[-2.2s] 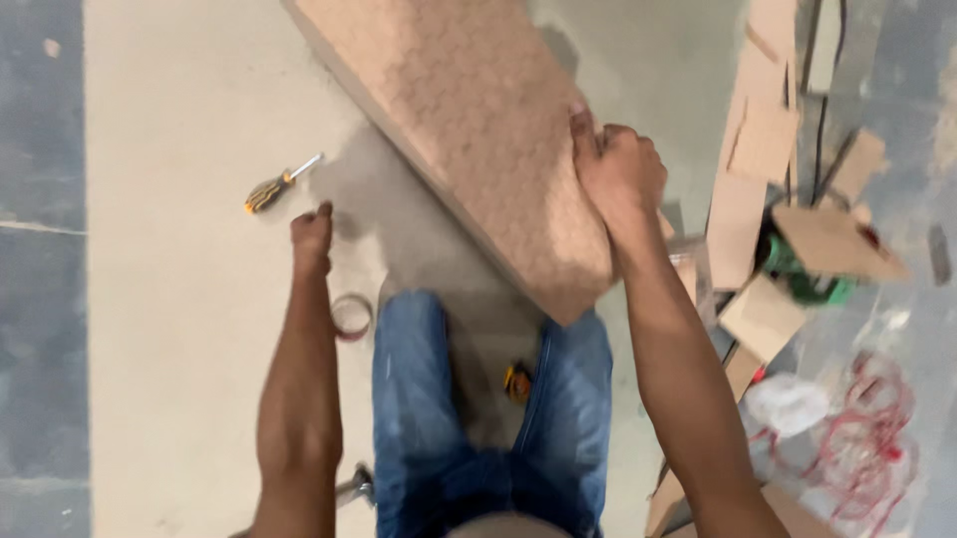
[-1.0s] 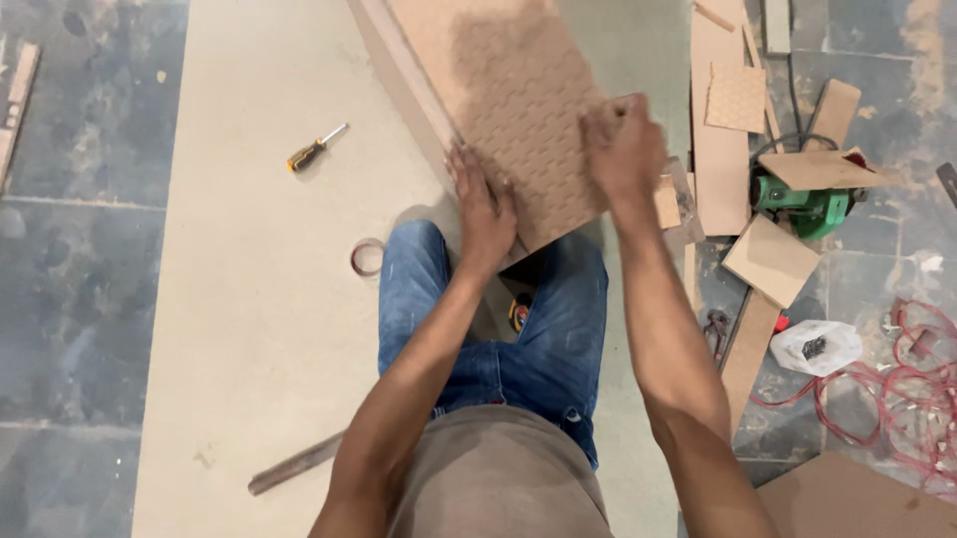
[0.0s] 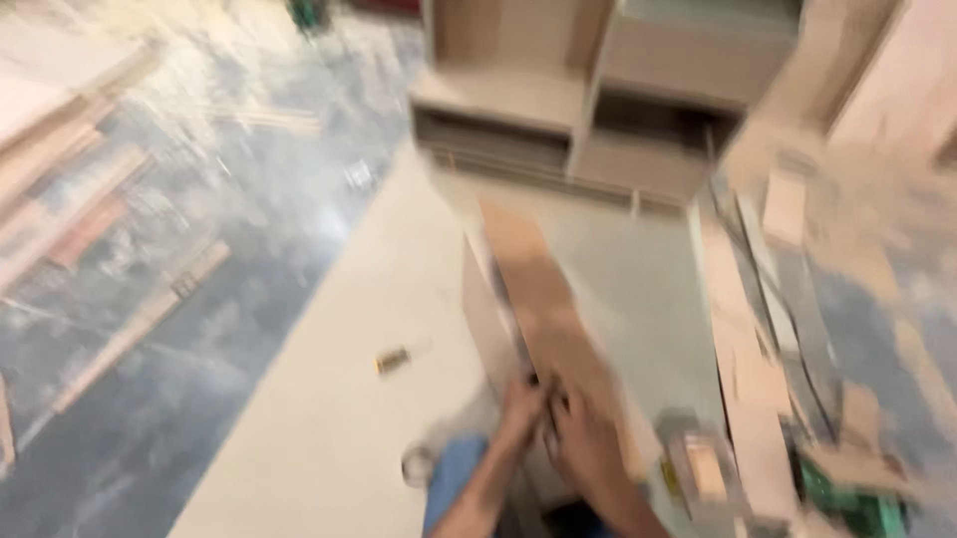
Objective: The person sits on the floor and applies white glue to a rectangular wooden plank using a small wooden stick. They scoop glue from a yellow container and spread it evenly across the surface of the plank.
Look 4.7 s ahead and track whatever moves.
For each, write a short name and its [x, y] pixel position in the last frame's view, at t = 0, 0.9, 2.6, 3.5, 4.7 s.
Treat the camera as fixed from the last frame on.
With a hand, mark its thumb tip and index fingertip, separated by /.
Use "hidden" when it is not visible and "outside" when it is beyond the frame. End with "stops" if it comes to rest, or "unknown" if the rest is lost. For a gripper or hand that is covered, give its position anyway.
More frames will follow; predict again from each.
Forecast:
thin rectangular wooden plank: [550, 332] [591, 238] hidden [545, 197] [553, 275]
left hand: [552, 376]/[549, 369] [575, 282]/[577, 282] unknown
right hand: [550, 431]/[552, 386] [645, 302]/[664, 284] unknown

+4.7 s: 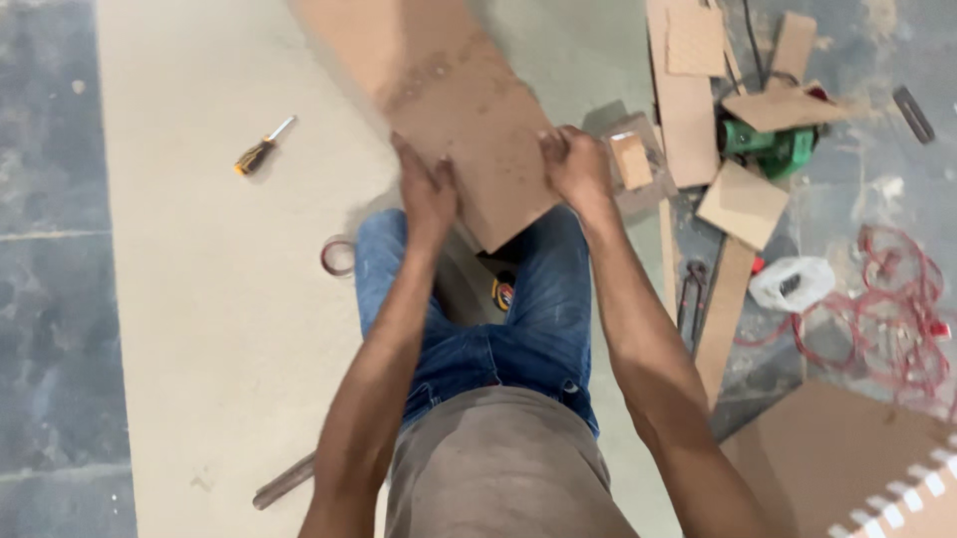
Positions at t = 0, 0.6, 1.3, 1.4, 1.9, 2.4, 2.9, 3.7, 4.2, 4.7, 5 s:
thin rectangular wooden plank: [437, 97] [425, 131] [416, 119] [421, 118] [404, 141] [385, 123] [415, 163] stops
small flat wooden spreader stick: [631, 160] [631, 160] [631, 160] [631, 160] [631, 160] [633, 176] [623, 193] [648, 261] [641, 277] [638, 276] [651, 269]
brown wooden lid with cut corners: [636, 167] [636, 167] [636, 167] [636, 167] [636, 167] [625, 182] [616, 201] [642, 266] [631, 284] stops
left hand: [444, 159]/[396, 128] [385, 180]/[356, 130] [437, 197]/[415, 146] [447, 179]/[434, 129] [471, 195]/[447, 137] [546, 215]/[525, 169] [555, 228]/[582, 232] [598, 246]/[593, 239] [599, 256]/[598, 251] stops
right hand: [541, 132]/[552, 135] [491, 207]/[507, 196] [428, 5]/outside [430, 12]/outside [566, 129]/[583, 111] [604, 226]/[654, 175] [595, 240]/[643, 192] [621, 294]/[670, 273] [625, 300]/[645, 300] [621, 299]/[656, 298] [641, 284]/[643, 291]

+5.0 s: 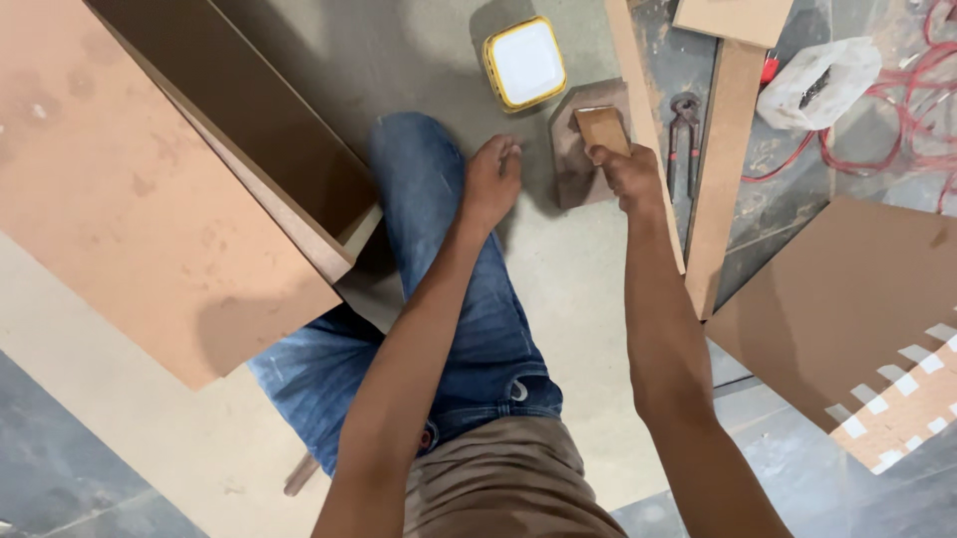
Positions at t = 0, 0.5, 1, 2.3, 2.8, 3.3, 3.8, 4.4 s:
thin rectangular wooden plank: [120, 179] [120, 179] [120, 179] [102, 134] [84, 113] [107, 129] [68, 77] [87, 114]
small flat wooden spreader stick: [603, 134] [633, 120] [539, 36] [568, 104] [561, 101] [580, 63] outside [96, 76]
left hand: [516, 148]/[518, 140] [520, 150]/[520, 139] [326, 253]/[318, 193] [244, 215]/[137, 157] [248, 222]/[145, 169] [218, 224]/[155, 175] [190, 232]/[58, 217] [156, 234]/[52, 215]
right hand: [594, 154]/[601, 158] [640, 128]/[641, 120] [557, 37]/[568, 36] [583, 121]/[581, 113] [567, 118]/[552, 100] [595, 89]/[598, 63] [19, 23]/outside [242, 133]/[176, 85]

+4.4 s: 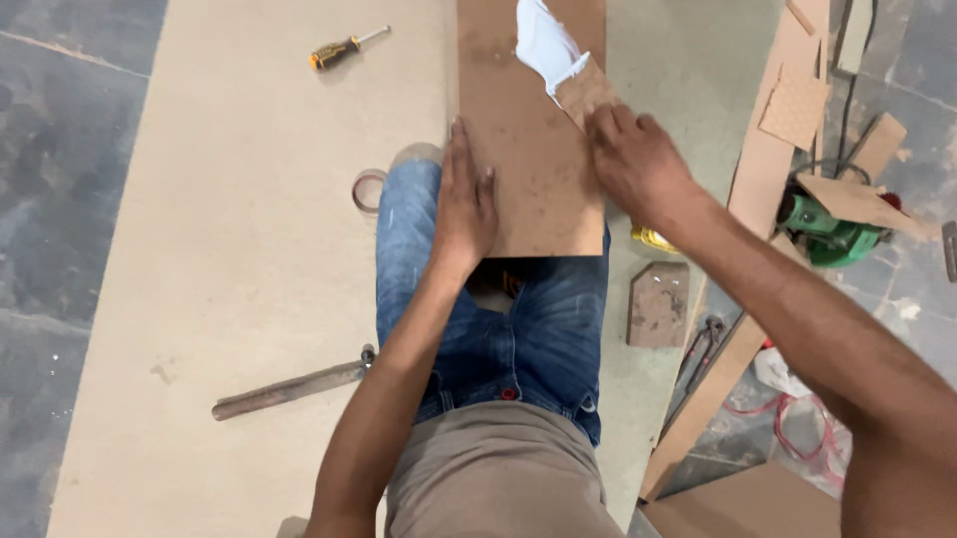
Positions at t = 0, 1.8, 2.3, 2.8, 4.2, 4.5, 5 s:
thin rectangular wooden plank: [531, 97] outside [566, 95] [620, 74] [590, 23] [595, 48] [597, 36]
small flat wooden spreader stick: [586, 93] hidden [713, 109] outside outside [611, 97] [630, 158]
left hand: [487, 173]/[455, 122] [535, 164]/[526, 130] [450, 231]/[461, 223] [532, 235]/[548, 221] [531, 165]/[569, 145] [539, 163]/[578, 143] [544, 159]/[583, 146]
right hand: [609, 161]/[600, 121] [633, 22]/[635, 21] [737, 127]/[744, 93] [690, 19]/outside [635, 7]/outside [651, 107]/[613, 87] [665, 188]/[636, 160]

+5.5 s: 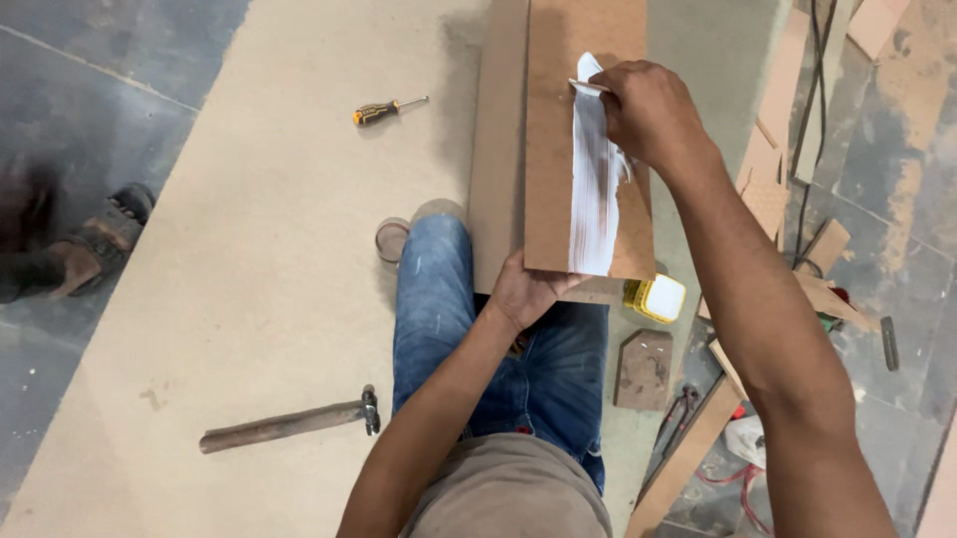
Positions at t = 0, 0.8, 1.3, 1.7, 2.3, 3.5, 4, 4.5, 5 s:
thin rectangular wooden plank: [588, 112] [582, 119] [583, 110] [581, 113] [586, 135] [584, 112] [583, 120] [575, 115] [584, 120]
small flat wooden spreader stick: [591, 87] [582, 213] [582, 71] [565, 100] [569, 205] [537, 148] [590, 117] [568, 129] [519, 280]
left hand: [538, 235]/[572, 229] [534, 233]/[565, 225] [537, 230]/[569, 219] [539, 227]/[569, 215] [537, 228]/[568, 223] [541, 224]/[572, 216] [535, 230]/[564, 220] [525, 228]/[556, 216] [523, 234]/[557, 232]
right hand: [612, 99]/[594, 88] [599, 232]/[580, 209] [601, 79]/[587, 69] [582, 101]/[561, 93] [587, 226]/[565, 203] [555, 169]/[536, 153] [598, 149]/[577, 128] [581, 167]/[567, 137] [562, 304]/[535, 275]

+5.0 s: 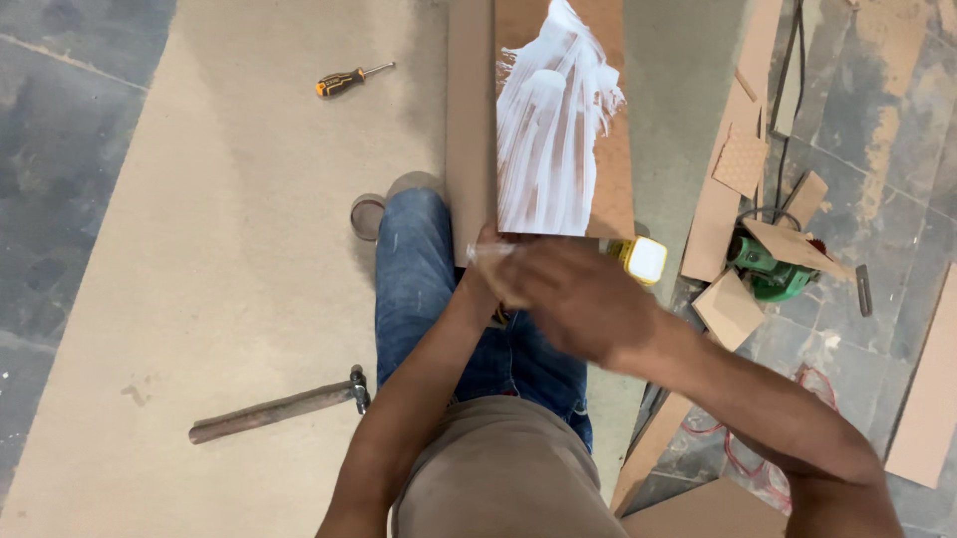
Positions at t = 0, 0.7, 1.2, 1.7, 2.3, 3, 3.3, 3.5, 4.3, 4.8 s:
thin rectangular wooden plank: [561, 90] [522, 92] [514, 107] [521, 96] [514, 102] [496, 96] [495, 107] [496, 103] [504, 91] [511, 94]
small flat wooden spreader stick: [496, 269] [555, 94] [572, 170] [512, 112] [593, 83] [550, 106] [554, 294] [584, 181] [579, 96] [619, 222]
left hand: [503, 213]/[537, 209] [461, 195]/[498, 185] [451, 192]/[494, 179] [459, 197]/[497, 182] [442, 202]/[494, 186] [432, 202]/[477, 185] [433, 201]/[478, 189] [433, 204]/[480, 190] [439, 202]/[487, 188] [449, 198]/[496, 185]
right hand: [542, 291]/[513, 263] [580, 116]/[555, 91] [600, 190]/[578, 172] [536, 139]/[513, 120] [602, 113]/[589, 86] [575, 127]/[550, 106] [600, 308]/[563, 279] [608, 201]/[588, 176] [600, 120]/[577, 102] [655, 231]/[621, 215]

